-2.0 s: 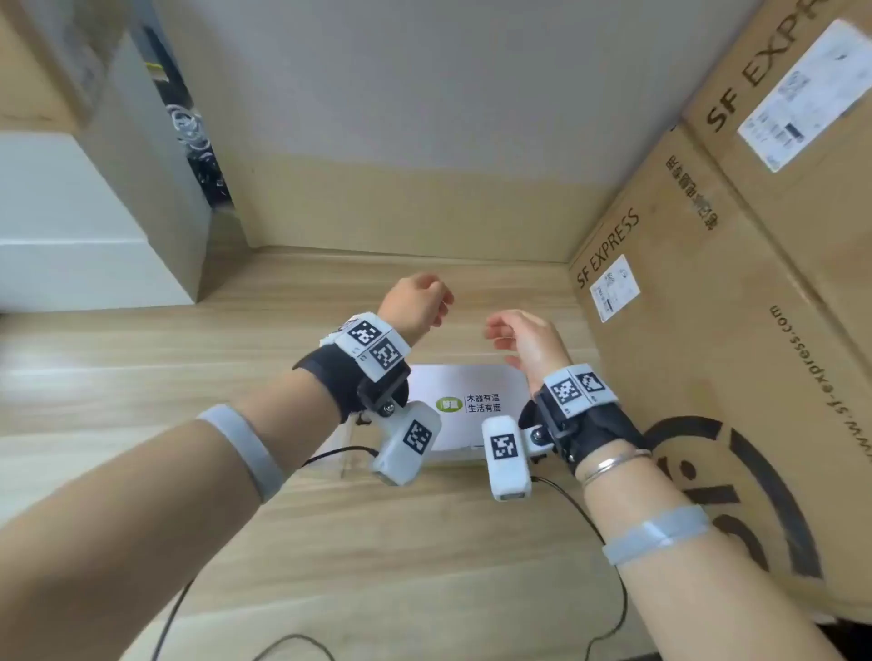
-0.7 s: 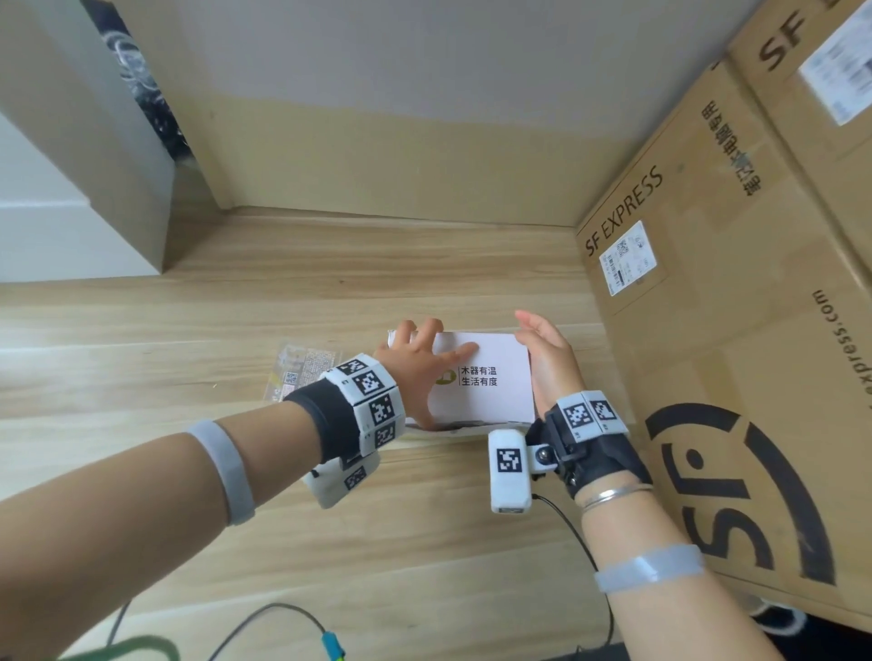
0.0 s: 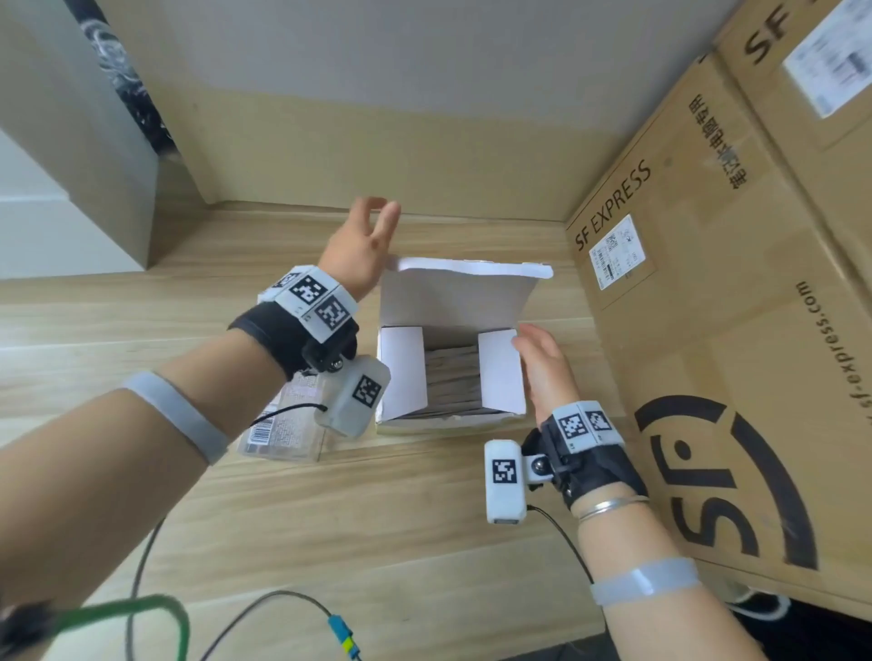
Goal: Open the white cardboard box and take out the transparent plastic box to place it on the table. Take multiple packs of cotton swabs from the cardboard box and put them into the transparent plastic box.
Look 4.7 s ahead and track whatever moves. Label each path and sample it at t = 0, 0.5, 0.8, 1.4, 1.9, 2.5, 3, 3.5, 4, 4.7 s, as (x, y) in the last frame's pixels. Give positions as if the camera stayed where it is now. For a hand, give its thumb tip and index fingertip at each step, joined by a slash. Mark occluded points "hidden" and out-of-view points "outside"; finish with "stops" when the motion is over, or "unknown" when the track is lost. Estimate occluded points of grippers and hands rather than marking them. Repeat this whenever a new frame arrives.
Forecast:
transparent plastic box: (286, 423) (286, 423) (286, 423) (286, 423) (286, 423) (286, 423) (255, 385) (263, 371) (271, 367) (281, 363)
left hand: (395, 203)/(389, 208) (402, 263)/(380, 236) (448, 353)/(434, 309) (393, 347)/(424, 318) (378, 369)/(383, 310) (292, 348)/(279, 309) (240, 302)/(259, 324) (237, 302)/(249, 327) (322, 306)/(338, 293) (393, 366)/(364, 312)
right hand: (510, 339)/(512, 324) (464, 368)/(512, 318) (480, 368)/(520, 313) (525, 357)/(550, 331) (522, 363)/(521, 331) (341, 364)/(340, 356) (312, 331)/(320, 326) (326, 322)/(309, 343) (409, 331)/(390, 341) (437, 344)/(423, 354)

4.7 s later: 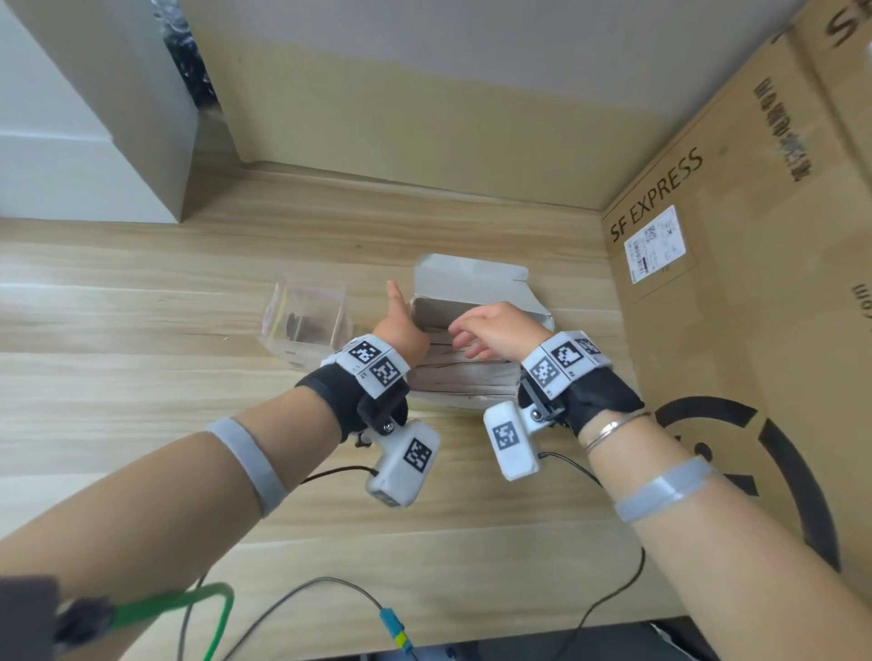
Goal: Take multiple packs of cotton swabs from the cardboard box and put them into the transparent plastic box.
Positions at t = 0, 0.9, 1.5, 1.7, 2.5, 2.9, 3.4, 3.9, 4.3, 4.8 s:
white cardboard box: (477, 349) (490, 323) (489, 328) (489, 328) (465, 344) (431, 329) stops
bunch of paper-wrapped swabs: hidden hidden hidden hidden (438, 329) (439, 296) (315, 213) (299, 279) (297, 304) (297, 304)
left hand: (415, 337)/(390, 280) (409, 333)/(437, 287) (406, 334)/(431, 291) (407, 335)/(433, 292) (405, 325)/(409, 302) (379, 290)/(389, 254) (278, 269)/(300, 240) (282, 274)/(307, 270) (292, 267)/(316, 254) (379, 272)/(406, 239)
right hand: (461, 320)/(446, 328) (448, 362)/(443, 345) (445, 369)/(443, 359) (445, 364)/(443, 358) (422, 347)/(439, 344) (420, 272)/(423, 273) (322, 172)/(333, 191) (295, 261)/(305, 265) (329, 270)/(331, 258) (415, 309)/(414, 313)

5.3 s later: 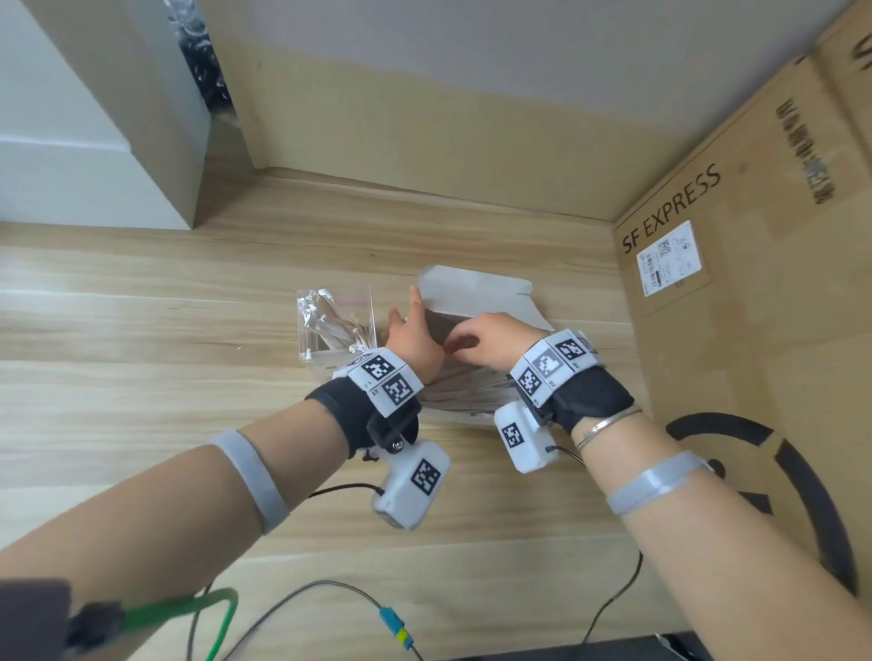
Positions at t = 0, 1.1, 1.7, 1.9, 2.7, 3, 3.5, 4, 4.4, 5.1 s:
white cardboard box: (480, 357) (502, 352) (492, 353) (491, 351) (472, 353) stops
bunch of paper-wrapped swabs: hidden hidden (442, 401) (448, 387) (477, 294) (427, 235) (368, 253) (361, 312) (345, 318) hidden
left hand: (432, 349)/(413, 288) (422, 346)/(449, 315) (417, 337)/(437, 307) (420, 339)/(443, 306) (417, 305)/(432, 255) (350, 287)/(381, 243) (301, 297)/(324, 280) (306, 293)/(333, 285) (303, 292)/(338, 282) (376, 267)/(413, 243)
right hand: (452, 355)/(441, 351) (453, 404)/(455, 389) (452, 422)/(464, 410) (450, 407)/(454, 401) (458, 253)/(465, 276) (404, 185)/(409, 198) (358, 203)/(365, 207) (332, 315)/(345, 266) (345, 300)/(341, 296) (426, 309)/(434, 328)

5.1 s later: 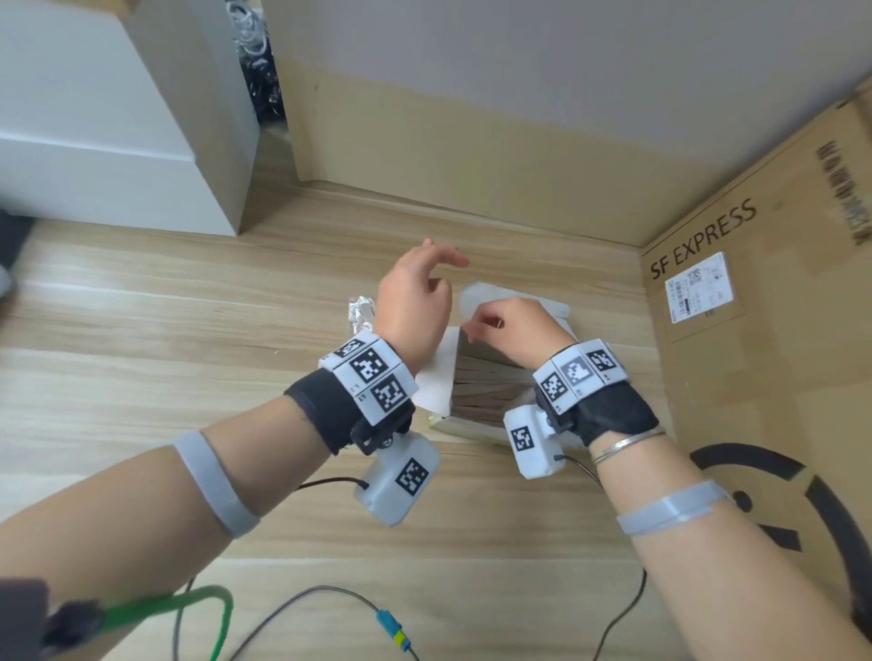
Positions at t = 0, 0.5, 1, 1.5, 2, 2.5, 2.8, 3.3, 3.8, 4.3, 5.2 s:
white cardboard box: (504, 379) (504, 379) (525, 378) (542, 361) (539, 360) (539, 363) (537, 365) (534, 365) (526, 364) (514, 358) (514, 358)
transparent plastic box: (362, 338) (362, 338) (362, 338) (362, 338) (362, 338) (362, 338) (362, 338) (362, 338) (362, 338) (362, 338) (386, 357)
bunch of paper-wrapped swabs: hidden hidden hidden hidden hidden (471, 414) (469, 416) (471, 416) (491, 379) (517, 349) (447, 258)
left hand: (424, 284)/(460, 263) (495, 323)/(503, 292) (458, 347)/(461, 306) (462, 355)/(487, 298) (458, 357)/(478, 302) (455, 360)/(479, 302) (454, 360)/(478, 301) (451, 361)/(476, 303) (453, 358)/(472, 300) (457, 334)/(472, 289) (373, 290)/(377, 282)
right hand: (464, 326)/(471, 344) (496, 367)/(491, 374) (496, 379)/(483, 374) (482, 401)/(480, 380) (498, 404)/(492, 397) (493, 418)/(494, 413) (495, 419)/(501, 415) (487, 427)/(488, 412) (480, 394)/(485, 399) (481, 336)/(510, 348) (436, 207)/(445, 215)

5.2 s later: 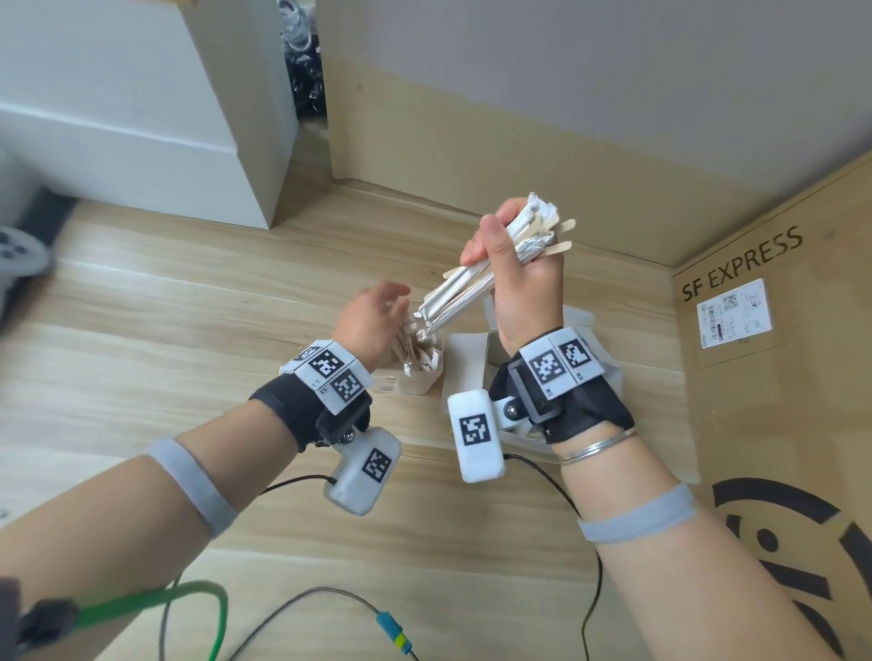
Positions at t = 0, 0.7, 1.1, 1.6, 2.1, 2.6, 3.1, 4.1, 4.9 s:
transparent plastic box: (410, 361) (408, 362) (409, 354) (415, 354) (406, 369) (421, 364) (421, 365) (436, 360) (436, 360)
bunch of paper-wrapped swabs: (488, 268) (433, 301) (435, 323) (437, 320) (430, 338) (426, 348) (431, 352) hidden hidden
left hand: (404, 294)/(408, 286) (406, 290)/(410, 297) (427, 320)/(411, 289) (427, 375)/(421, 312) (422, 326)/(414, 304) (440, 376)/(438, 325) (432, 343)/(431, 325) (483, 299)/(482, 294) (484, 313)/(491, 301)
right hand: (481, 217)/(490, 226) (402, 273)/(413, 274) (406, 308)/(431, 303) (414, 304)/(427, 299) (412, 330)/(441, 337) (412, 331)/(421, 320) (435, 338)/(440, 335) (477, 326)/(495, 339) (503, 344)/(508, 354)

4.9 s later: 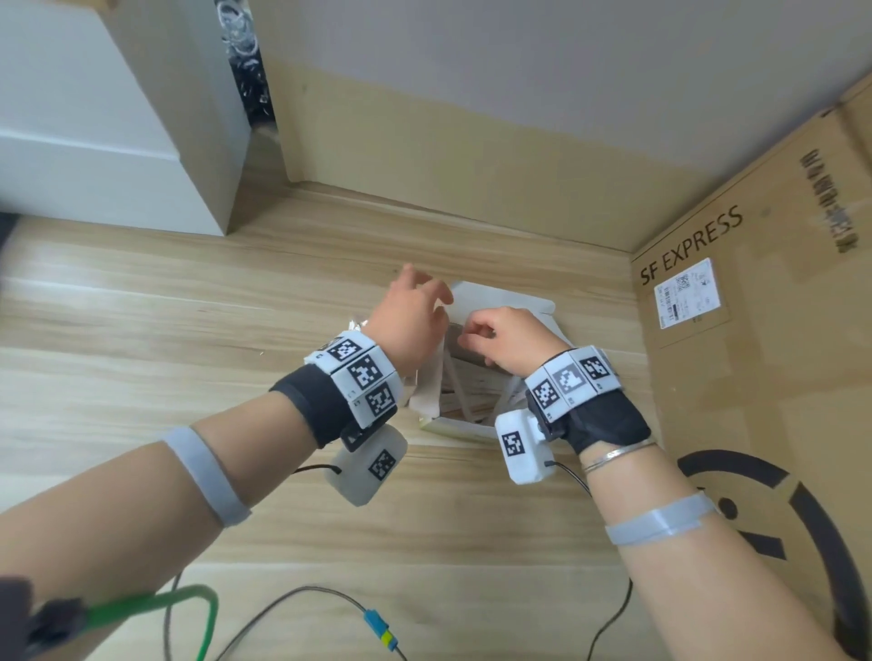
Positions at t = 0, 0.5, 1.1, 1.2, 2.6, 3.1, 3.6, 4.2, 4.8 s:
white cardboard box: (493, 376) (513, 375) (540, 350) (539, 350) (542, 361) (522, 363) (510, 366) stops
transparent plastic box: (386, 354) (386, 354) (386, 354) (386, 354) (386, 354) (386, 354) (386, 354) (387, 376) (378, 376)
bunch of paper-wrapped swabs: hidden hidden hidden hidden (467, 398) (490, 370) (494, 344) (459, 271) (410, 335)
left hand: (437, 306)/(445, 294) (462, 355)/(465, 297) (456, 344)/(476, 262) (457, 346)/(481, 263) (451, 349)/(485, 281) (456, 339)/(475, 283) (484, 292)/(487, 277) (410, 330)/(399, 307) (377, 317)/(390, 311)
right hand: (459, 335)/(464, 344) (486, 360)/(480, 366) (477, 379)/(482, 357) (470, 375)/(482, 331) (477, 405)/(477, 395) (476, 381)/(474, 371) (461, 335)/(459, 338) (441, 222)/(452, 252) (383, 326)/(391, 332)

